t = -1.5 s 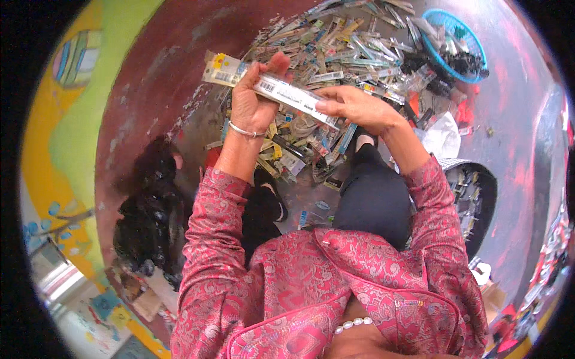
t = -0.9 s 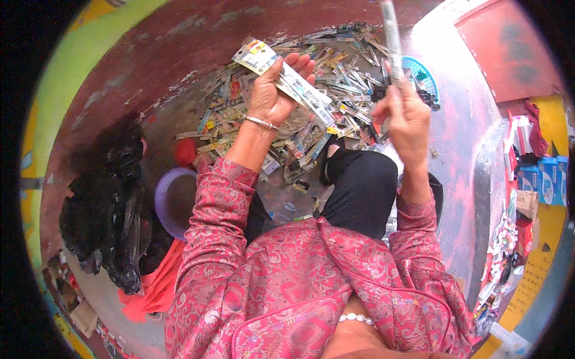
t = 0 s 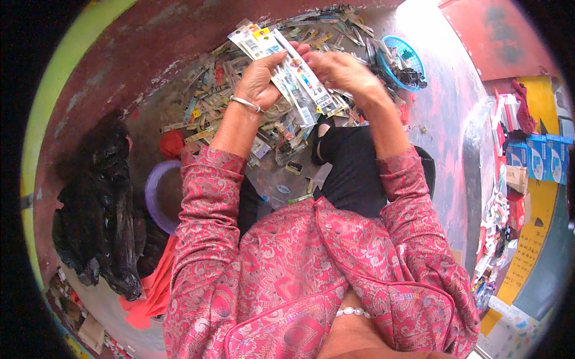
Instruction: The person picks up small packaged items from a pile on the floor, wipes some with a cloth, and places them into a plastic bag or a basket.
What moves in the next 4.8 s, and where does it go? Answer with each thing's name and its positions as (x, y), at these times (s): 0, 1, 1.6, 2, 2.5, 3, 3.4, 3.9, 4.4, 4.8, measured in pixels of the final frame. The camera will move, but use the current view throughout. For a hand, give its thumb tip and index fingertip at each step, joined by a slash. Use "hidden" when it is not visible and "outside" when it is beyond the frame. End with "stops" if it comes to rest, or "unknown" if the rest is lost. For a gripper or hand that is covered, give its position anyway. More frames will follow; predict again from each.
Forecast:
bundle of white and yellow refill packets: (283, 72) (289, 74) (395, 50) (396, 182) (388, 123) (369, 102) (403, 114) (371, 117) (383, 113) (352, 113)
clear plastic bag: hidden (386, 129) (386, 129) (386, 129) (368, 141) (375, 141) (355, 130) (352, 122) (357, 124) (357, 129)
left hand: (287, 52)/(295, 45) (292, 50)/(304, 49) (273, 42)/(297, 42) (285, 71)/(296, 72) (290, 90)/(291, 94) (348, 128)/(355, 107) (350, 114)/(341, 114) (340, 104)/(337, 104) (337, 114)/(349, 103) (329, 115)/(334, 116)
right hand: (318, 56)/(314, 63) (286, 87)/(280, 91) (377, 68)/(366, 68) (391, 179)/(388, 182) (381, 131)/(384, 130) (362, 115)/(362, 113) (390, 111)/(388, 111) (361, 122)/(359, 123) (370, 115)/(367, 114) (350, 120)/(353, 116)

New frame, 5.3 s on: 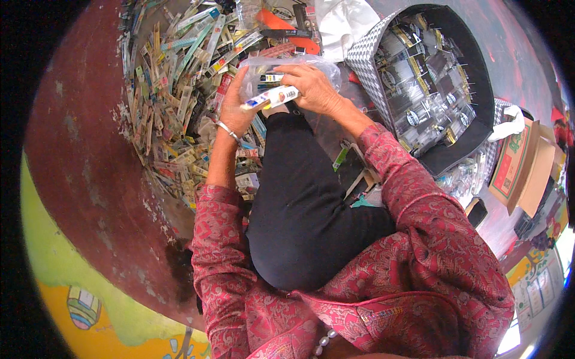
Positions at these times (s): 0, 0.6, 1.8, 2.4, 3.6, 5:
bundle of white and yellow refill packets: (270, 98) (267, 94) (260, 76) (273, 75) hidden hidden
clear plastic bag: (289, 74) (282, 67) (266, 82) (286, 76) (320, 74) hidden
off-white wiping cloth: (211, 142) (211, 142) (211, 142) (211, 142) (211, 142) (221, 161)
left hand: (264, 104)/(252, 67) (263, 96)/(232, 65) (249, 112)/(226, 73) (253, 104)/(240, 71) (207, 211)/(209, 197) (268, 240)/(262, 232)
right hand: (290, 88)/(285, 80) (279, 88)/(274, 78) (272, 78)/(263, 69) (292, 73)/(296, 71) (336, 104)/(342, 100) (225, 146)/(214, 148)

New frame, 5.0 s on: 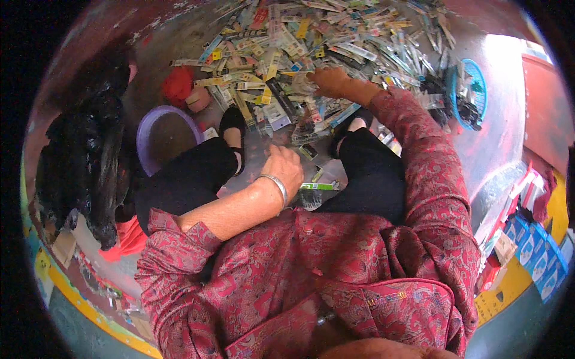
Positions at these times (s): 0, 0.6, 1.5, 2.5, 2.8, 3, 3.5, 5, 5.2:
off-white wiping cloth: (304, 88) (350, 40) (304, 47) (329, 68) (317, 65) (333, 49) (361, 70) (321, 128) (322, 118)
bunch of white barcoded refill packets: hidden hidden hidden (375, 50) (375, 50) (375, 50) (376, 49) (321, 86) (298, 84)
left hand: (287, 177)/(288, 166) (292, 144)/(307, 105) (275, 52)/(276, 46) (322, 73)/(309, 48) (290, 77)/(280, 67) (298, 62)/(290, 56) (295, 84)/(292, 78) (314, 75)/(309, 69) (282, 63)/(292, 66)
right hand: (321, 91)/(313, 79) (363, 39)/(353, 32) (349, 52)/(342, 30) (370, 65)/(318, 55) (331, 63)/(317, 50) (334, 64)/(326, 45) (361, 58)/(358, 54) (314, 119)/(296, 117) (317, 111)/(300, 107)

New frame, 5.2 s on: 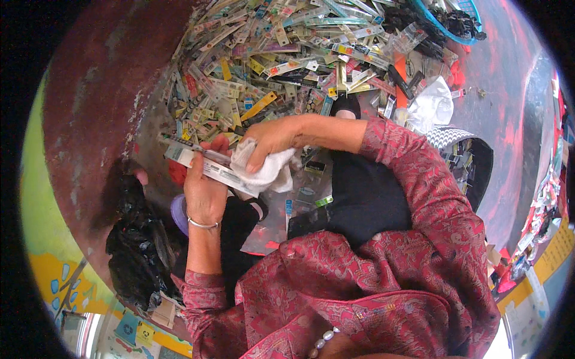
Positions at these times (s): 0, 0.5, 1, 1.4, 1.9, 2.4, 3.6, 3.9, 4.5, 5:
off-white wiping cloth: (268, 167) (253, 162) (237, 156) (292, 86) hidden hidden (269, 133) (272, 128) (271, 146) (257, 157)
bunch of white barcoded refill packets: (212, 169) (217, 174) (211, 163) (219, 161) (247, 157) (250, 157) (218, 152) (211, 151) (208, 159) (203, 147)
orange refill packet: hidden hidden hidden hidden hidden hidden (237, 122) (237, 154) (226, 150) (229, 147)
left hand: (197, 152)/(210, 143) (202, 153)/(222, 142) (213, 152)/(219, 135) (216, 150)/(227, 142) (255, 153)/(266, 146) (252, 159)/(261, 152) (225, 142)/(229, 131) (241, 152)/(239, 139) (219, 140)/(225, 132) (211, 138)/(223, 130)
right hand: (253, 171)/(244, 168) (281, 77)/(287, 69) (215, 139)/(210, 136) (290, 71)/(289, 70) (341, 45)/(343, 39) (323, 53)/(323, 47) (244, 108)/(245, 113) (248, 101)/(245, 108) (243, 121)/(241, 130) (237, 128)/(239, 131)

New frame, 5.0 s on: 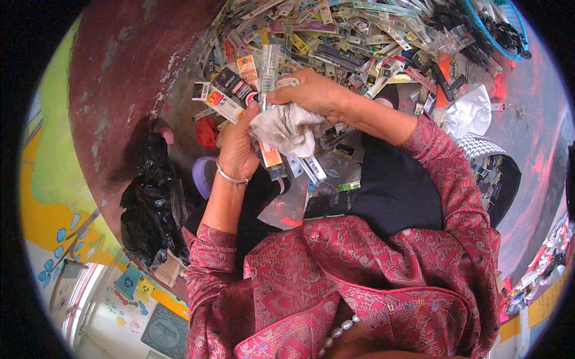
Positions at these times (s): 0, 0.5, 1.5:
off-white wiping cloth: (287, 128) (341, 54) (324, 151)
bunch of white barcoded refill packets: (234, 111) (220, 118) (193, 120)
orange refill packet: (261, 115) (246, 123) (232, 129)
clear refill packet with red and yellow label: (292, 135) (286, 114) (267, 119)
left hand: (243, 104)/(256, 97) (231, 104)/(235, 98) (226, 110)/(225, 94)
right hand: (271, 97)/(273, 101) (339, 32)/(337, 30) (280, 146)/(294, 147)

